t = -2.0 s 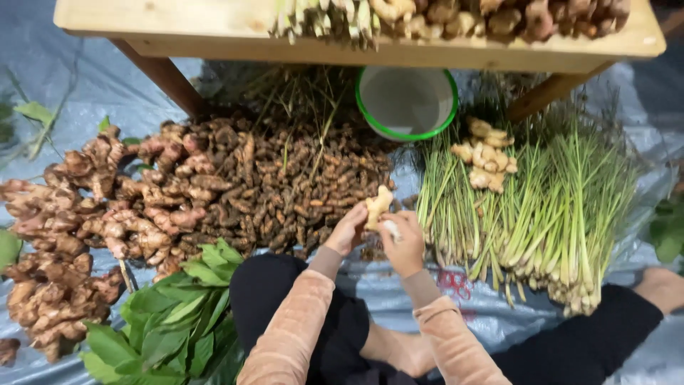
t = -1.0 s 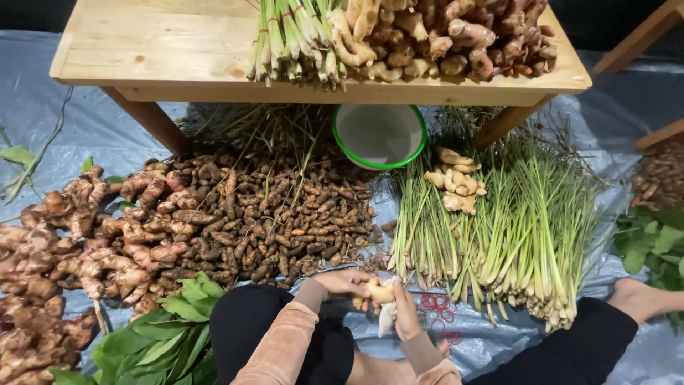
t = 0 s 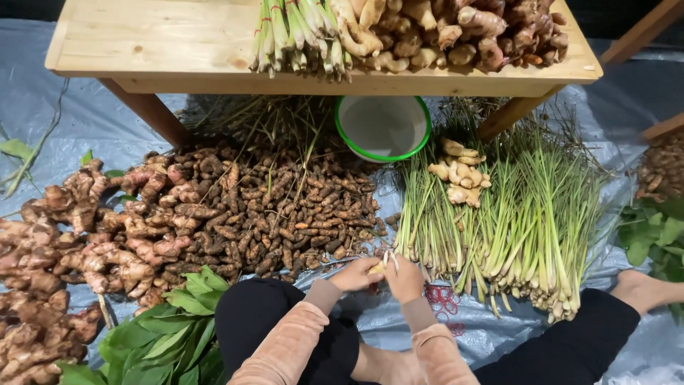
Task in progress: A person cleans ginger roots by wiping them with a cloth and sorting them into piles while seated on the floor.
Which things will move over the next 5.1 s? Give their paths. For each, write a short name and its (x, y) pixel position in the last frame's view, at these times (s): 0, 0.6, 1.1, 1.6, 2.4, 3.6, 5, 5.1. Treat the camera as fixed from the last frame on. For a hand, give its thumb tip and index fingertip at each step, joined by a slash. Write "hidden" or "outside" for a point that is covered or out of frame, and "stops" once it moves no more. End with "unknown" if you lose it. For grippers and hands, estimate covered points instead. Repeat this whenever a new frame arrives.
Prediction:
small white cloth: (390, 258) (396, 248) (393, 259) (399, 260) (363, 235) (401, 308) (433, 56) (433, 56)
small pale ginger root: (377, 268) (377, 266) (388, 277) (378, 261) (365, 251) (379, 277) (423, 18) (422, 15)
left hand: (380, 277)/(382, 273) (376, 253)/(378, 268) (379, 278)/(377, 282) (379, 263)/(379, 266) (359, 243)/(366, 241) (378, 262)/(375, 279) (360, 219)/(370, 215) (360, 219)/(369, 215)
right hand: (389, 262)/(394, 270) (393, 250)/(399, 252) (389, 259)/(392, 259) (396, 257)/(393, 260) (368, 241)/(361, 222) (401, 273)/(390, 268) (426, 43)/(424, 29) (425, 43)/(425, 30)

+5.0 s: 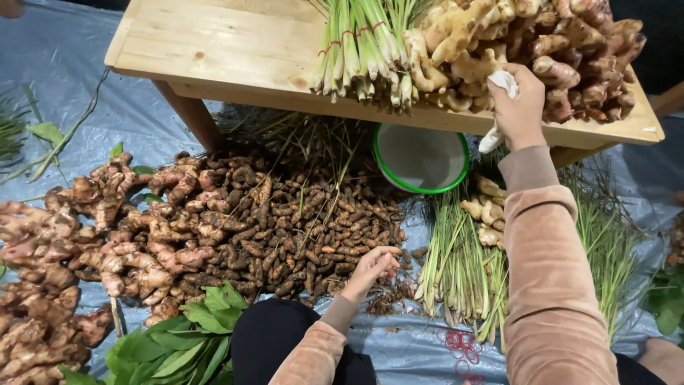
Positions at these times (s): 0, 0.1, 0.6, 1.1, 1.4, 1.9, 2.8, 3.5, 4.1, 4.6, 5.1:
small white cloth: (499, 102) (499, 101) (499, 98) (484, 89) (483, 91) (500, 102) outside (514, 239) hidden hidden (473, 265)
bunch of pale ginger roots: (488, 212) (488, 212) (488, 212) (488, 212) (488, 212) (488, 212) (488, 212) (488, 212) (473, 209) (479, 244) (469, 249)
left hand: (390, 256)/(399, 251) (390, 256)/(398, 251) (391, 257)/(398, 251) (391, 257)/(396, 250) (392, 257)/(397, 250) (391, 259)/(396, 251) (393, 282)/(397, 275) (446, 318)/(461, 303) (444, 315)/(450, 298) (439, 320)/(445, 305) (426, 332)/(431, 317)
right hand: (493, 87)/(494, 72) (493, 87)/(495, 74) (493, 82)/(489, 70) (480, 86)/(487, 69) (484, 85)/(490, 64) (498, 101)/(507, 77) (488, 354)/(487, 360) (501, 233)/(512, 226) (473, 204)/(493, 208) (479, 262)/(482, 238) (472, 264)/(473, 251)

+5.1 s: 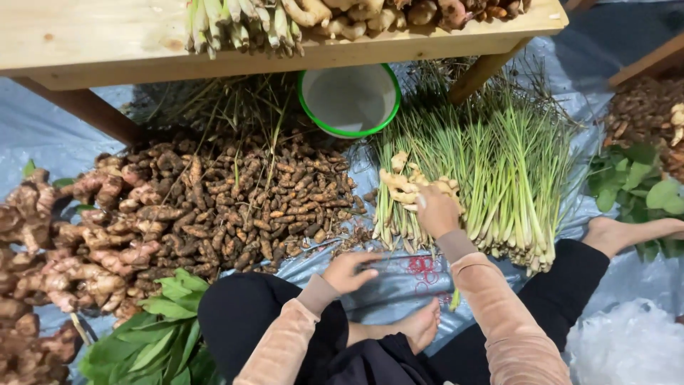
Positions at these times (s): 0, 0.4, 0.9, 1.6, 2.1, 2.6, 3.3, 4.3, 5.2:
small white cloth: (421, 201) hidden hidden (433, 212) (406, 239) (444, 213) (388, 258) (448, 277) (409, 251)
large branched pale ginger root: hidden hidden hidden (427, 209) (427, 209) (427, 209) (369, 228) (429, 259) (404, 284)
left hand: (376, 273)/(381, 258) (361, 248)/(362, 238) (358, 247)/(360, 240) (359, 253)/(362, 246) (357, 252)/(360, 245) (358, 255)/(360, 247) (349, 230)/(356, 223) (408, 268)/(399, 248) (396, 270)/(396, 259)
right hand: (419, 200)/(419, 187) (398, 159)/(408, 160) (403, 164)/(426, 157) (431, 199)/(454, 192) (431, 201)/(455, 197) (438, 202)/(448, 193) (376, 249)/(383, 238) (450, 252)/(454, 237) (423, 259)/(407, 241)

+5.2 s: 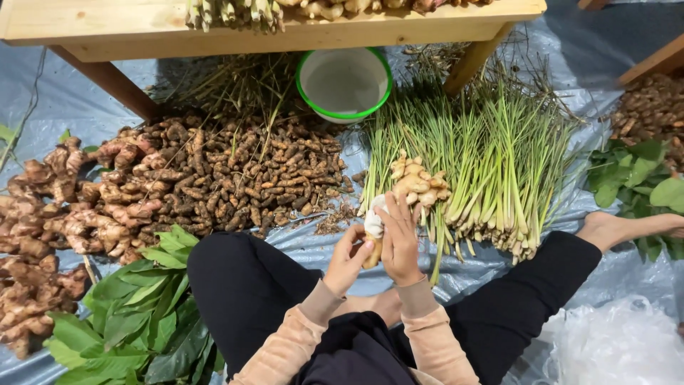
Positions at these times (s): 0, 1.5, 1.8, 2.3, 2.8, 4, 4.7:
small white cloth: (375, 217) (418, 248) (423, 251) (414, 242) (428, 262) (420, 248) (405, 203)
large branched pale ginger root: (372, 249) (388, 233) (387, 234) (381, 234) (423, 236) (408, 224) (391, 231)
left hand: (370, 240)/(372, 232) (376, 250)/(382, 228) (370, 246)/(378, 227) (370, 244)/(377, 227) (358, 297)/(344, 300) (380, 231)/(395, 232) (388, 246)/(389, 257)
right hand: (386, 224)/(374, 208) (400, 225)/(403, 225) (413, 225)/(413, 220) (393, 223)/(415, 208) (445, 232)/(436, 229) (428, 220)/(422, 229) (418, 207)/(407, 190)

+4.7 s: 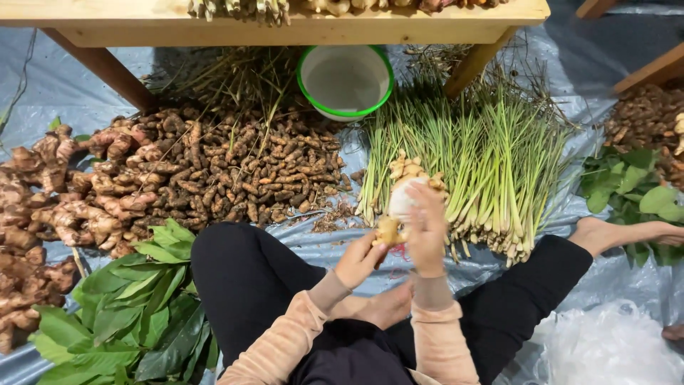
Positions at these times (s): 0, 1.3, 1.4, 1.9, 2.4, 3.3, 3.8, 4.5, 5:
small white cloth: (404, 199) (441, 231) (429, 231) (412, 223) (403, 245) (409, 258) (407, 258) (394, 242) (398, 229)
large branched pale ginger root: (389, 228) (407, 238) (404, 242) (383, 230) (362, 239) (377, 242) (376, 242) (361, 233) (357, 237)
left hand: (385, 242)/(385, 253) (387, 264)/(391, 266) (387, 260)/(385, 272) (369, 247)/(377, 256) (330, 229)/(370, 218) (367, 244)/(379, 225) (372, 257)/(384, 233) (346, 232)/(365, 215) (340, 238)/(347, 214)
right hand: (416, 203)/(407, 186) (438, 231)/(426, 218) (445, 230)/(429, 220) (406, 237)/(391, 239) (410, 248)/(394, 253) (390, 244)/(391, 230) (391, 244)/(390, 244) (421, 247)/(400, 218) (399, 243)/(404, 229)

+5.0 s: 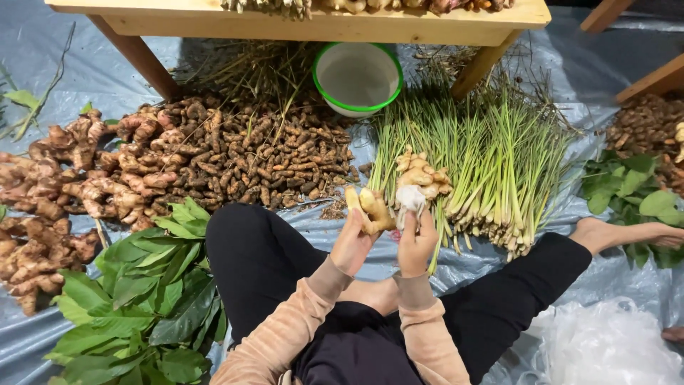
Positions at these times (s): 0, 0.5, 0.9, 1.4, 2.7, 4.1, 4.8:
small white cloth: (409, 202) (386, 219) (401, 213) (390, 220) (401, 220) (368, 201) (383, 200)
large branched pale ginger root: (370, 211) (344, 198) (372, 213) (354, 211) (379, 229) (357, 203) (370, 179)
left hand: (355, 208)/(361, 190) (322, 198)/(346, 180) (356, 208)/(376, 194) (351, 197)/(364, 202) (401, 242)/(389, 224) (354, 199)/(368, 173) (360, 184)/(361, 166)
right hand: (409, 215)/(414, 202) (409, 222)/(397, 204) (402, 213)/(388, 217) (387, 223)/(382, 216) (418, 214)/(397, 209) (370, 204)/(366, 205) (372, 198)/(376, 194)

